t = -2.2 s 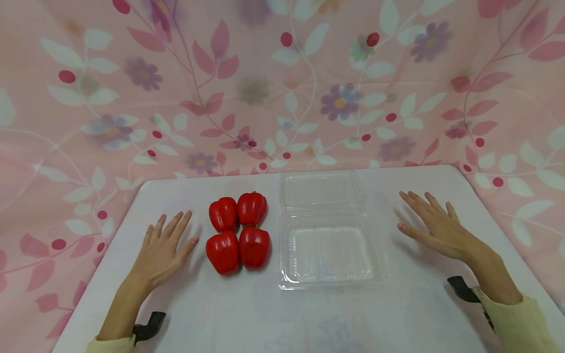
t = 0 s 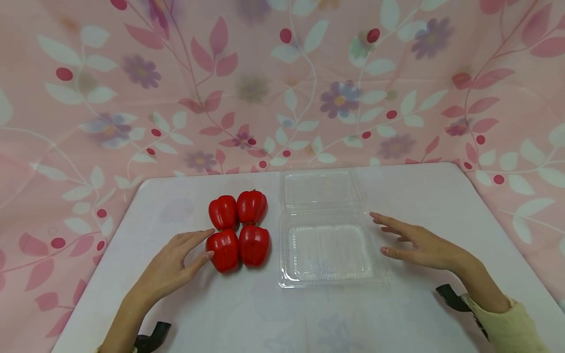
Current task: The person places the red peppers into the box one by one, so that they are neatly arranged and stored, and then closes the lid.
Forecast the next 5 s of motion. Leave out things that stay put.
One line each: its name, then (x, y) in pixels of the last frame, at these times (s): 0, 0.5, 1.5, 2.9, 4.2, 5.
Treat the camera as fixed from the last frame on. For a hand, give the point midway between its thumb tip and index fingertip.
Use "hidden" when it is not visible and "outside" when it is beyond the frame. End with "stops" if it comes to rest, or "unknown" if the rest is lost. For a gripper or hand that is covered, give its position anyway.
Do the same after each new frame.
left hand: (210, 246) (214, 247) (210, 251) (205, 254) stops

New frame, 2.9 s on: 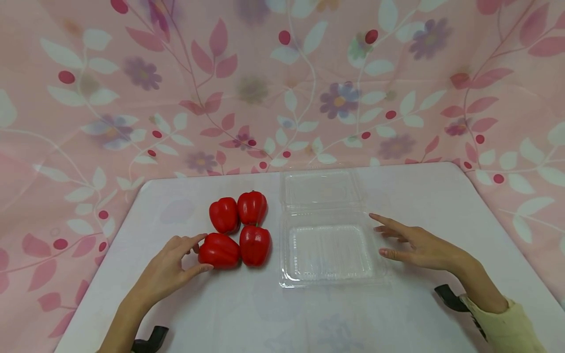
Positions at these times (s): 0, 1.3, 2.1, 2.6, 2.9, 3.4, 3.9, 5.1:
red bell pepper: (220, 251) (217, 253) (216, 252) (235, 246) (250, 244) (275, 239) (300, 241) (342, 248)
left hand: (205, 254) (208, 254) (205, 256) (223, 251) (239, 249) (264, 244) (291, 246) (335, 251)

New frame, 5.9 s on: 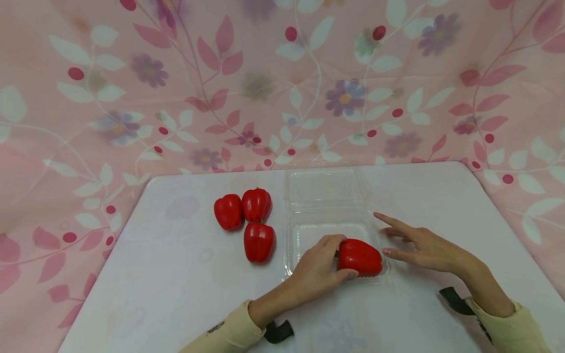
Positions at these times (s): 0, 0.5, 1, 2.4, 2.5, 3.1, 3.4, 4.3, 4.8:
left hand: (351, 260) (352, 260) (346, 259) (302, 251) (299, 252) (281, 249) (271, 246) (254, 239) (248, 234)

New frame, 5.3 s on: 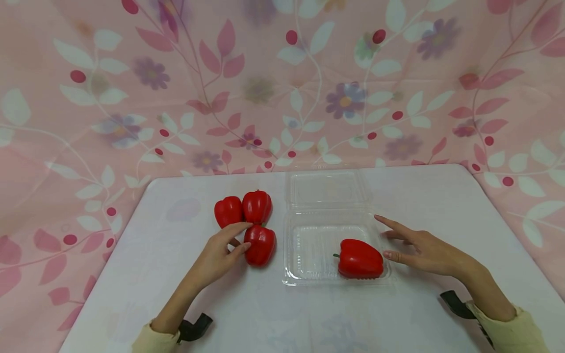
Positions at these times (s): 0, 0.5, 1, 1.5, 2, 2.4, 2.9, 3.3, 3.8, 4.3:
left hand: (250, 239) (250, 242) (250, 242) (249, 244) (248, 246) (250, 248) (252, 250) (253, 251) (249, 247) (246, 240)

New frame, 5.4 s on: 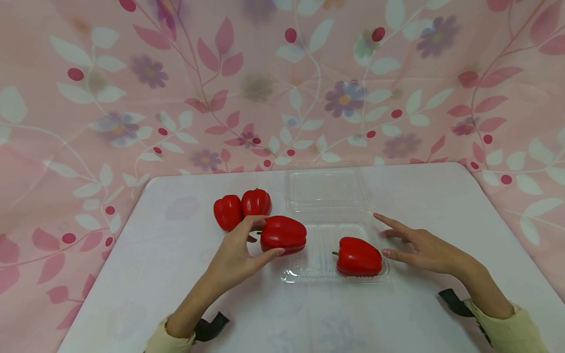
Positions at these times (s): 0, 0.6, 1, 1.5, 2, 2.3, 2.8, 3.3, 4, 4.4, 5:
red bell pepper: (283, 235) (302, 238) (308, 242) (313, 247) (313, 253) stops
left hand: (274, 238) (293, 243) (300, 246) (307, 254) (307, 261) (307, 264) (307, 263) (305, 260) (287, 242) (275, 231) (263, 222)

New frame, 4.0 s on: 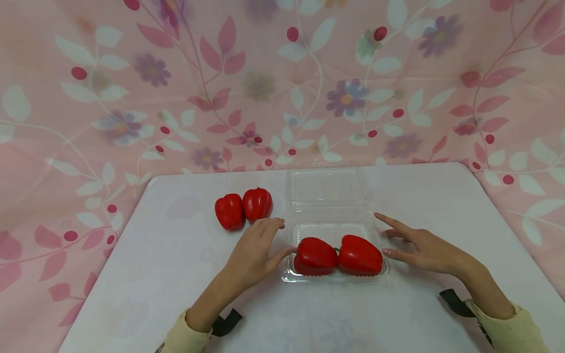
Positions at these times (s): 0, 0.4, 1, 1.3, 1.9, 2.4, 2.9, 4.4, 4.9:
left hand: (288, 241) (276, 229) (264, 221) (253, 215) (240, 210) (232, 207) (226, 206) (223, 211) (220, 215)

